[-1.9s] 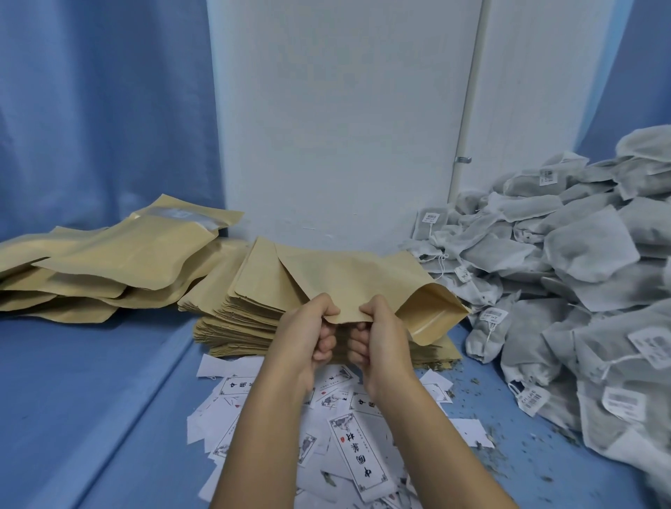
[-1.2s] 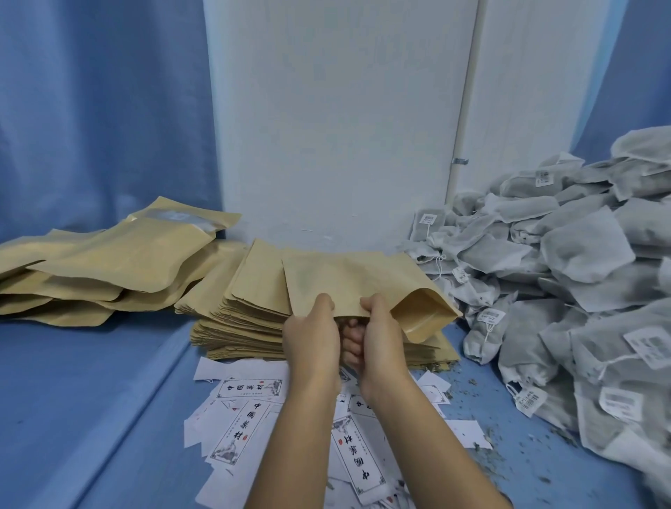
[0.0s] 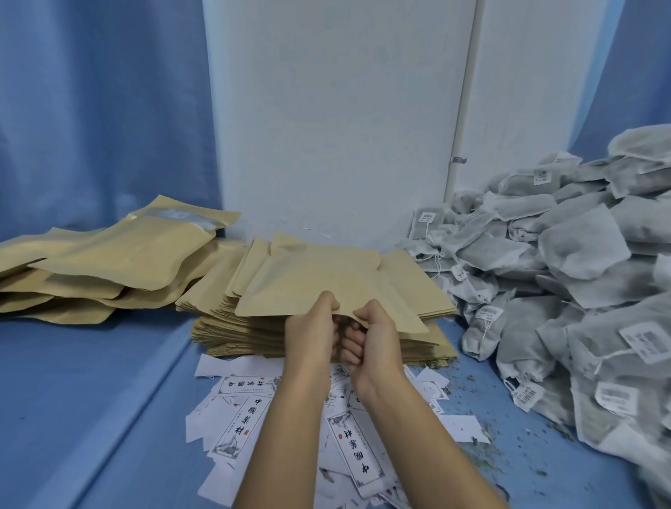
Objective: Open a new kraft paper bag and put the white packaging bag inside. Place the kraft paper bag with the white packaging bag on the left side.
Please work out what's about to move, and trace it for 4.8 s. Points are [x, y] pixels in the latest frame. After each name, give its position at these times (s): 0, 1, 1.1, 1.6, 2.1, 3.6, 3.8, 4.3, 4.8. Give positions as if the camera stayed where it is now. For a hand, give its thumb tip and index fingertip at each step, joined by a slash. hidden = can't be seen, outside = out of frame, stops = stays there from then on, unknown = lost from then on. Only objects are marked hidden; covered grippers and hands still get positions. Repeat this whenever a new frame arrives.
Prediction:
kraft paper bag: [325, 281] [286, 273] [285, 270] [293, 272] [297, 275] [360, 282] [358, 282] [345, 286] [294, 276]
left hand: [338, 304]/[339, 320] [345, 309]/[341, 324] [338, 306]/[331, 318] [334, 312]/[331, 327] [329, 301]/[332, 329] [326, 310]/[328, 325] [317, 311]/[315, 324] [317, 298]/[324, 301] [274, 298]/[268, 284]
right hand: [351, 314]/[360, 324] [351, 316]/[360, 327] [353, 316]/[361, 325] [341, 318]/[352, 327] [345, 316]/[360, 325] [368, 311]/[380, 326] [367, 313]/[378, 327] [352, 314]/[360, 331] [354, 309]/[356, 306]

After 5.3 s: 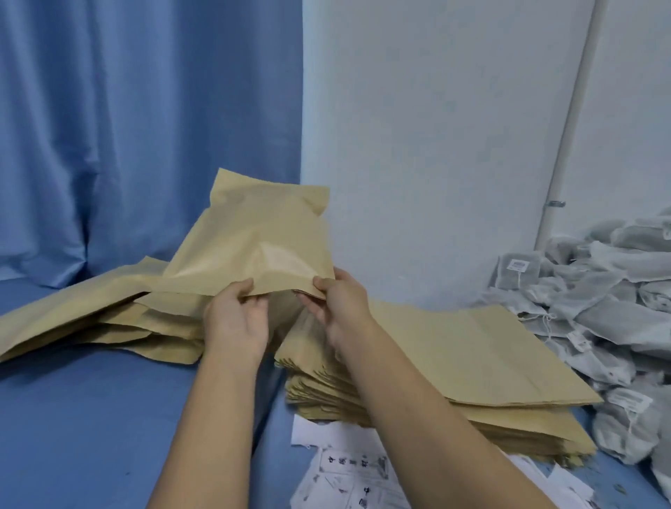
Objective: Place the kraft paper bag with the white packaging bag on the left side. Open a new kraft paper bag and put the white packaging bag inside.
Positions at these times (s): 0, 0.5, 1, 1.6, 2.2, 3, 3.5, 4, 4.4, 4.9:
kraft paper bag: [257, 236] [219, 259] stops
kraft paper bag: [461, 352] [461, 352] [461, 352] [460, 344] [420, 329] [433, 340] [437, 340] stops
left hand: [255, 282]/[255, 271] [215, 280]/[222, 273] [316, 311]/[325, 297] [410, 375]/[414, 399] [391, 369]/[401, 352] [462, 395]/[462, 395] [467, 385]/[459, 393] [466, 388]/[460, 385] [448, 404]/[465, 359] [407, 393]/[424, 359]
right hand: [312, 286]/[312, 268] [249, 287]/[246, 283] [374, 331]/[357, 318] [447, 412]/[428, 386] [456, 410]/[432, 398] [480, 410]/[485, 402] [472, 409]/[487, 405] [476, 411]/[496, 414] [489, 398]/[484, 401] [513, 400]/[504, 402]

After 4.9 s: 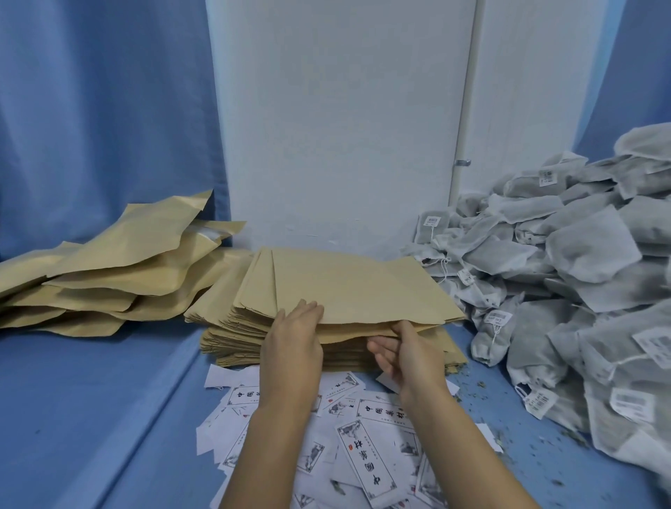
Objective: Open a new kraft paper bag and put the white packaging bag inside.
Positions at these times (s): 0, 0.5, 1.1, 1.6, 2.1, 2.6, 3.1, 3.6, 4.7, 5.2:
kraft paper bag: [351, 288] [359, 287] [371, 228] [336, 287] [332, 295] [352, 298] [381, 241] [398, 228] [400, 230] [394, 240]
left hand: [296, 326]/[315, 298] [293, 330]/[320, 295] [340, 303]/[343, 282] [297, 341]/[306, 334] [287, 303]/[255, 257] [330, 293]/[330, 265] [330, 235]/[330, 223] [349, 222]/[353, 217] [339, 229]/[352, 230] [331, 241]/[344, 240]
right hand: [391, 324]/[384, 326] [425, 317]/[413, 338] [350, 316]/[353, 262] [397, 343]/[373, 275] [401, 328]/[397, 281] [421, 283]/[406, 279] [478, 267]/[470, 242] [442, 298]/[419, 258] [447, 301]/[448, 308] [471, 288]/[472, 296]

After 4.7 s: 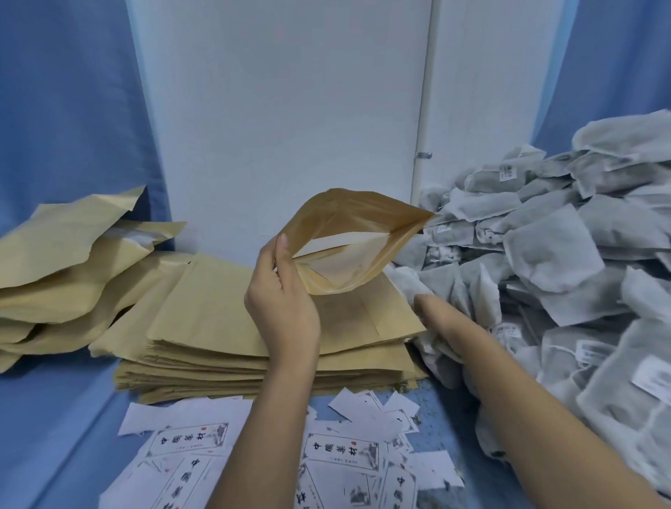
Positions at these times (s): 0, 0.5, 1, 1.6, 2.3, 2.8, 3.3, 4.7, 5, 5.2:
kraft paper bag: [346, 241] [341, 253] [341, 288] [328, 277] [352, 290] [352, 289] [329, 280] [323, 304] [346, 303] [346, 303]
white sachets with tags: [417, 294] [427, 286] [437, 295] [406, 296] [421, 324] [420, 322] [424, 299] [324, 306] [344, 297] [340, 300]
left hand: [274, 241]/[294, 240] [266, 255]/[286, 252] [254, 294]/[278, 297] [238, 289]/[263, 285] [265, 294]/[288, 285] [265, 296]/[288, 287] [237, 295]/[260, 277] [292, 300]/[306, 287] [298, 303]/[311, 287] [303, 302]/[316, 290]
right hand: [408, 308]/[410, 314] [433, 293]/[434, 301] [438, 317]/[430, 313] [389, 319]/[383, 299] [427, 332]/[410, 298] [431, 360]/[409, 310] [426, 289]/[442, 271] [334, 280]/[355, 293] [305, 301]/[306, 323] [327, 296]/[324, 326]

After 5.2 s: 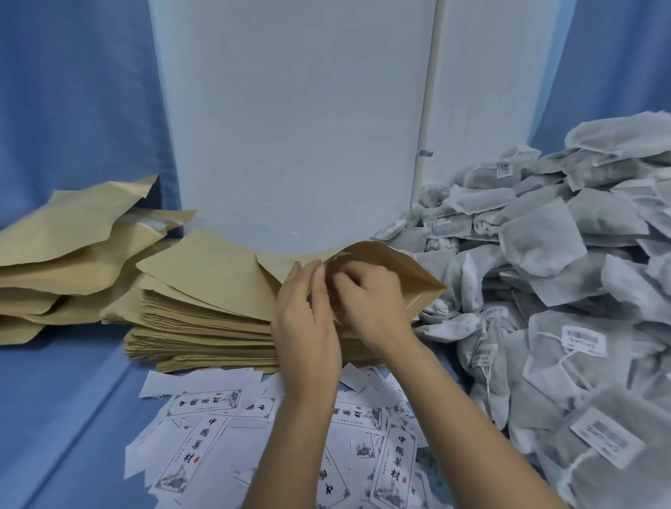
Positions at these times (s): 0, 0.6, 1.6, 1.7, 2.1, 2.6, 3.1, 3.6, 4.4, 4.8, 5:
kraft paper bag: [354, 275] [348, 282] [351, 272] [344, 272] [321, 262] [330, 276] [380, 276] [356, 271] stops
white sachets with tags: [348, 274] [338, 279] [351, 268] [341, 268] [318, 254] hidden hidden hidden hidden hidden hidden
white sachets with tags: hidden [441, 296] [443, 267] [429, 292] [413, 288] [364, 304] [355, 283] [346, 264] stops
left hand: [316, 271]/[326, 264] [287, 270]/[286, 248] [279, 266]/[285, 256] [269, 265]/[274, 255] [244, 266]/[247, 255] [315, 282]/[315, 265] [374, 280]/[364, 264] [307, 263]/[312, 255] [303, 256]/[311, 250] stops
right hand: [336, 271]/[334, 296] [429, 331]/[425, 315] [459, 268]/[467, 252] [449, 279]/[477, 241] [434, 301]/[428, 256] [390, 298]/[373, 297] [360, 268]/[352, 266] [422, 264]/[429, 277] [428, 299]/[434, 302] [407, 303]/[419, 280] [423, 297]/[431, 287]

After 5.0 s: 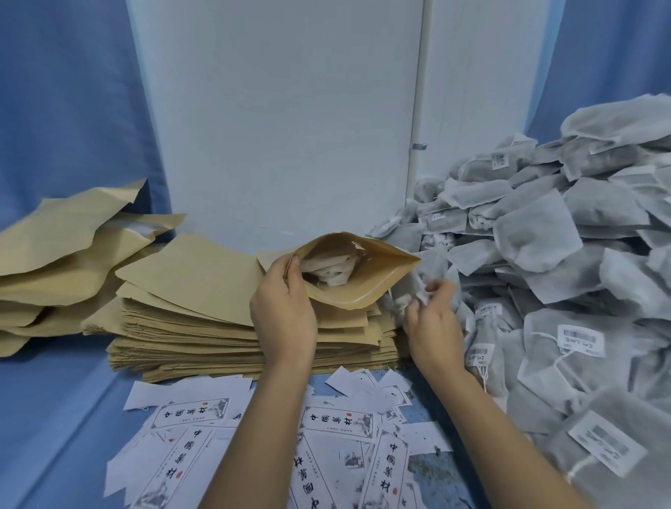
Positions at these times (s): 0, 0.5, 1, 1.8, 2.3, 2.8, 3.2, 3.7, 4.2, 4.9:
kraft paper bag: [342, 271] [342, 269] [335, 275] [309, 288] [327, 290] [324, 285] [318, 291] [312, 284] [310, 285] [318, 291]
white sachet with tag: [425, 285] [381, 302] [341, 288] [306, 290] [317, 285] [315, 285] [306, 287] [300, 289] [295, 292] hidden
small white label card: hidden hidden hidden hidden [339, 425] [314, 365] [327, 298] hidden hidden hidden
left hand: [288, 258]/[297, 257] [297, 259]/[310, 263] [316, 283]/[318, 270] [278, 290]/[279, 274] [278, 291]/[278, 279] [271, 291]/[273, 281] [272, 292]/[275, 282] [268, 288]/[272, 277] [261, 285]/[273, 280] [284, 318]/[266, 330]
right hand: [416, 297]/[424, 286] [382, 303]/[382, 291] [345, 274]/[332, 262] [322, 282]/[318, 303] [317, 440]/[336, 410] [327, 349]/[329, 357] [343, 294]/[334, 294] [296, 286]/[287, 296] [318, 280]/[305, 299] [283, 313]/[274, 325]

